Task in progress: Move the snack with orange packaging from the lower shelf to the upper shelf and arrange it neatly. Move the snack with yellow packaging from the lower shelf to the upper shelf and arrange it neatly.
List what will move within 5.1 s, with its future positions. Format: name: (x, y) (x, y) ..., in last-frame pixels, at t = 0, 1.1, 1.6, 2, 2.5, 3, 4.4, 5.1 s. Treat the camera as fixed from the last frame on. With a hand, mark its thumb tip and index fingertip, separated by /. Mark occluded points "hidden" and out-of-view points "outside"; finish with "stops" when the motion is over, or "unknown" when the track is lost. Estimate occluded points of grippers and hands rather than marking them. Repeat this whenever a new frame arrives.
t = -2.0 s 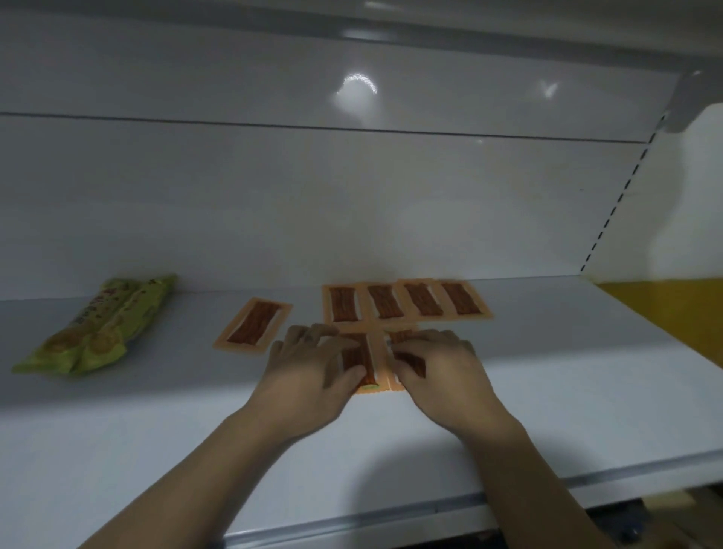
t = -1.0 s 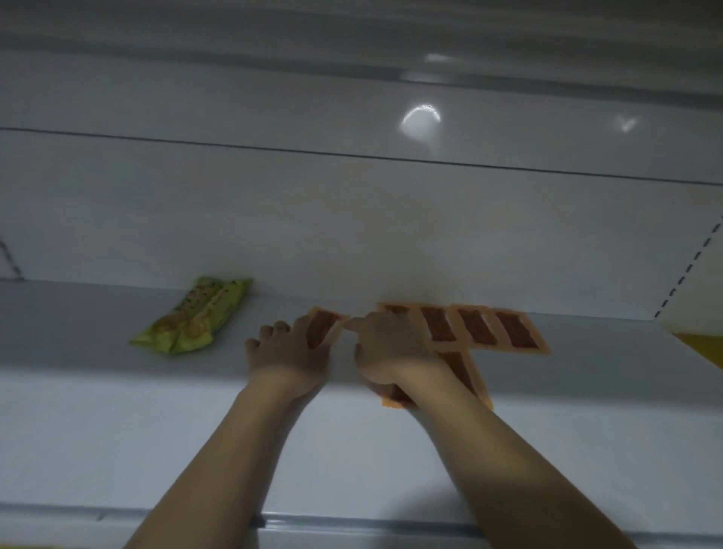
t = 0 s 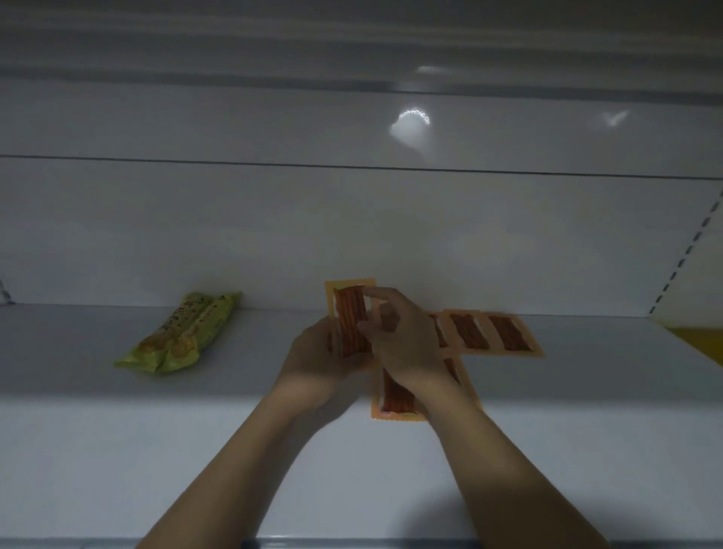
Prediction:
orange snack packet: (351, 318) (400, 364) (401, 369) (418, 396) (418, 396) hidden hidden hidden
orange snack packet: (458, 377) (494, 381) (496, 383) (516, 394) (547, 411) hidden hidden hidden
left hand: (381, 352)/(367, 337) (448, 412)/(449, 388) (450, 413)/(441, 381) (410, 395)/(382, 355) outside/(26, 505) unknown
right hand: (361, 321)/(358, 291) (493, 389)/(480, 386) (486, 379)/(481, 375) (424, 373)/(424, 326) (147, 538)/(151, 411) unknown

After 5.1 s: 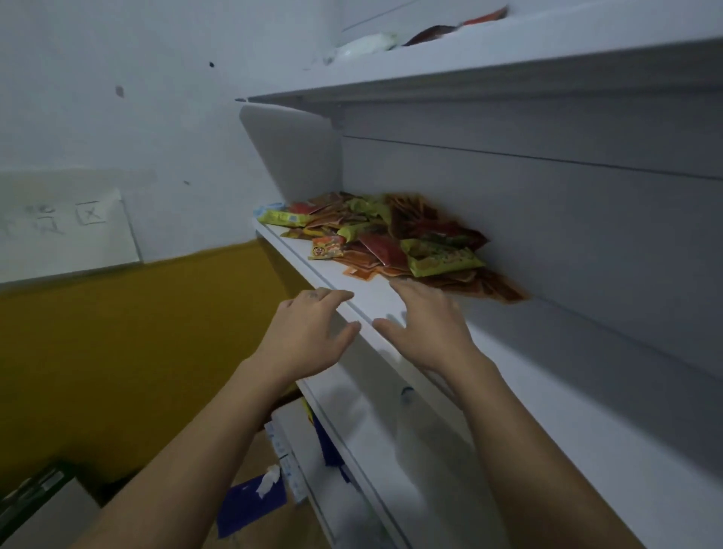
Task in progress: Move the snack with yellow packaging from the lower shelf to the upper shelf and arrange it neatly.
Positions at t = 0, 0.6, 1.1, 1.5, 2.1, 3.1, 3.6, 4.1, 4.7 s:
yellow snack bar: (445, 264) (445, 264) (454, 258) (457, 257) (485, 265) (544, 287) (542, 291) (547, 290) (600, 317)
yellow snack bar: (427, 247) (427, 247) (427, 247) (431, 243) (443, 248) (509, 270) (507, 269) (512, 274) (552, 287)
left hand: (361, 320)/(352, 286) (396, 259)/(397, 247) (408, 252)/(412, 253) (418, 249)/(420, 238) (427, 243)/(431, 242) (497, 299)/(511, 261) (507, 276)/(517, 257) (509, 299)/(515, 274) (530, 313)/(549, 278)
right hand: (371, 315)/(389, 275) (419, 256)/(438, 256) (412, 265)/(424, 272) (429, 270)/(434, 260) (458, 266)/(484, 244) (513, 297)/(546, 264) (524, 286)/(547, 265) (525, 292)/(550, 264) (551, 309)/(599, 283)

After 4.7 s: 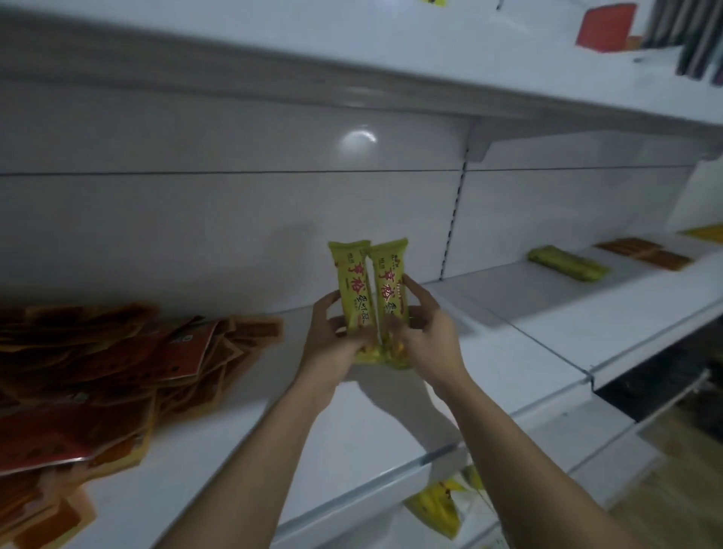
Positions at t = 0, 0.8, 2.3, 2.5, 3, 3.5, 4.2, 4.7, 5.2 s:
yellow snack bar: (390, 297) outside (608, 240) (583, 253) (573, 258) (581, 257) stops
yellow snack bar: (357, 298) (692, 315) (585, 255) (575, 260) (576, 261) (577, 261) (590, 258) stops
left hand: (379, 331)/(348, 292) (713, 351)/(669, 280) (597, 266)/(568, 250) (580, 266)/(557, 256) (585, 255)/(552, 263) (587, 260)/(553, 260) (598, 263)/(562, 255) (593, 267)/(579, 267) (587, 265)/(573, 264)
right hand: (390, 315)/(401, 274) outside (629, 240)/(625, 232) (605, 248)/(596, 243) (598, 253)/(583, 249) (609, 249)/(588, 251) (605, 249)/(592, 234) (615, 257)/(601, 264) (621, 263)/(605, 264)

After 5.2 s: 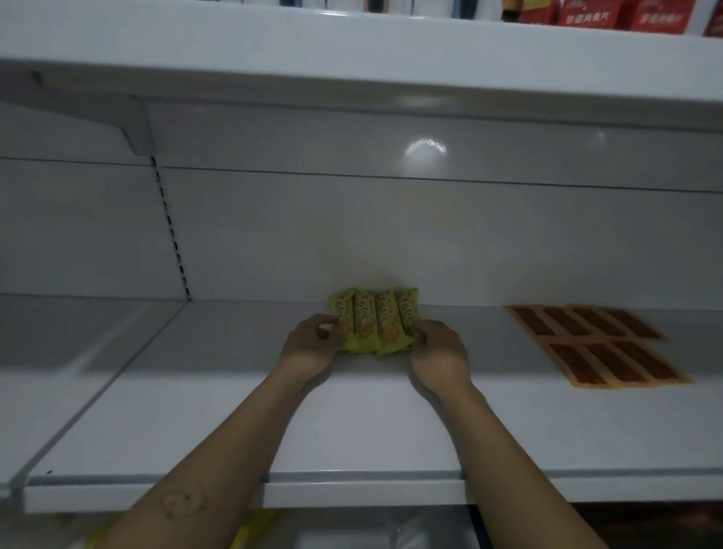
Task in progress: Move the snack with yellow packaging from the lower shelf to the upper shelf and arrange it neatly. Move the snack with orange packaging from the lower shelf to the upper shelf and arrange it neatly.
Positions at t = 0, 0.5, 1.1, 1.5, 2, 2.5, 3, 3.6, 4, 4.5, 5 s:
yellow snack bar: (343, 317) (342, 317) (332, 335) (332, 335) hidden hidden hidden hidden hidden hidden hidden
left hand: (347, 326)/(341, 321) (352, 335)/(340, 316) (253, 305)/(238, 267) outside outside outside outside outside outside outside outside
right hand: (428, 340)/(416, 335) (406, 329)/(405, 334) (281, 302)/(303, 254) outside/(29, 259) outside outside outside outside outside outside outside

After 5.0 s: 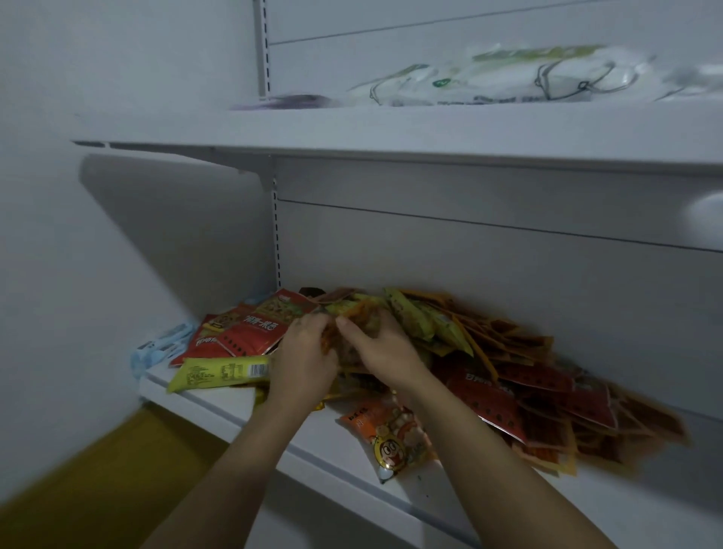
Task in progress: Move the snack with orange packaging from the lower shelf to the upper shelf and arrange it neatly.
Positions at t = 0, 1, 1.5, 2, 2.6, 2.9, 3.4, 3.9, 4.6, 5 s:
stack of orange snack packets: (352, 323) (498, 313) (589, 331) (647, 364) (573, 421) (603, 423) (607, 433) (600, 442) (611, 450) (624, 449)
stack of orange snack packets: hidden (469, 441) (469, 441) (469, 441) (473, 439) (474, 432) (484, 459) (504, 479) (504, 482) (499, 474)
left hand: (327, 348)/(332, 330) (501, 340)/(496, 320) (606, 362)/(573, 323) (536, 392)/(531, 373) (487, 470)/(476, 411) (483, 438)/(477, 426) (534, 461)/(500, 429) (524, 467)/(478, 451) (536, 501)/(488, 477) (536, 495)/(480, 449)
right hand: (338, 314)/(345, 315) (502, 308)/(502, 281) (585, 337)/(579, 321) (642, 366)/(645, 359) (573, 427)/(576, 413) (599, 427)/(610, 419) (600, 434)/(615, 427) (594, 445)/(606, 429) (605, 455)/(608, 433) (619, 449)/(624, 431)

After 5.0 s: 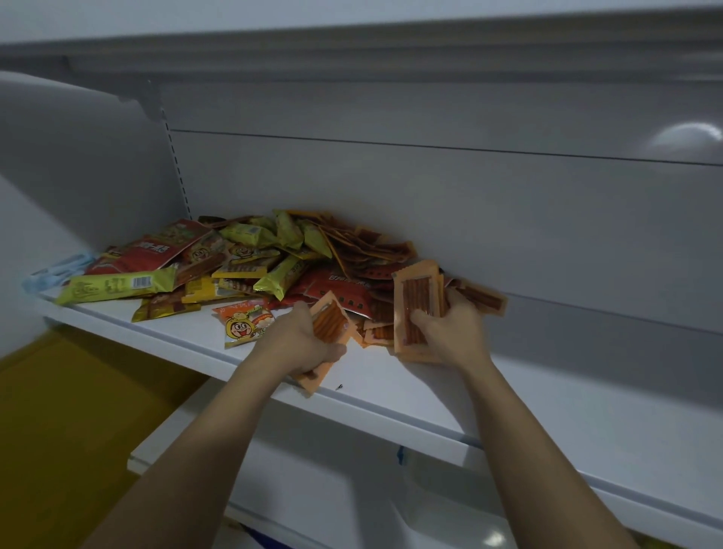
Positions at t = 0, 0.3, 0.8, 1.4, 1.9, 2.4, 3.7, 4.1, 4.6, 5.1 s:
stack of orange snack packets: (419, 310) (445, 306) (467, 316) (465, 318) (469, 336) (466, 329) (484, 333) (485, 336) (611, 396) hidden
stack of orange snack packets: (324, 337) (355, 314) (415, 318) (397, 344) (394, 341) (420, 319) (415, 325) (421, 327) (494, 359) outside
left hand: (345, 346)/(313, 321) (365, 306)/(346, 298) (425, 327)/(403, 307) (417, 350)/(384, 326) (407, 345)/(390, 330) (424, 334)/(418, 306) (420, 335)/(405, 310) (424, 336)/(413, 313) (496, 366)/(489, 337) outside
right hand: (414, 310)/(421, 297) (441, 304)/(446, 296) (462, 315)/(468, 306) (456, 316)/(464, 313) (466, 341)/(471, 328) (453, 348)/(456, 323) (474, 342)/(487, 322) (481, 347)/(493, 321) (602, 408)/(642, 368) unknown

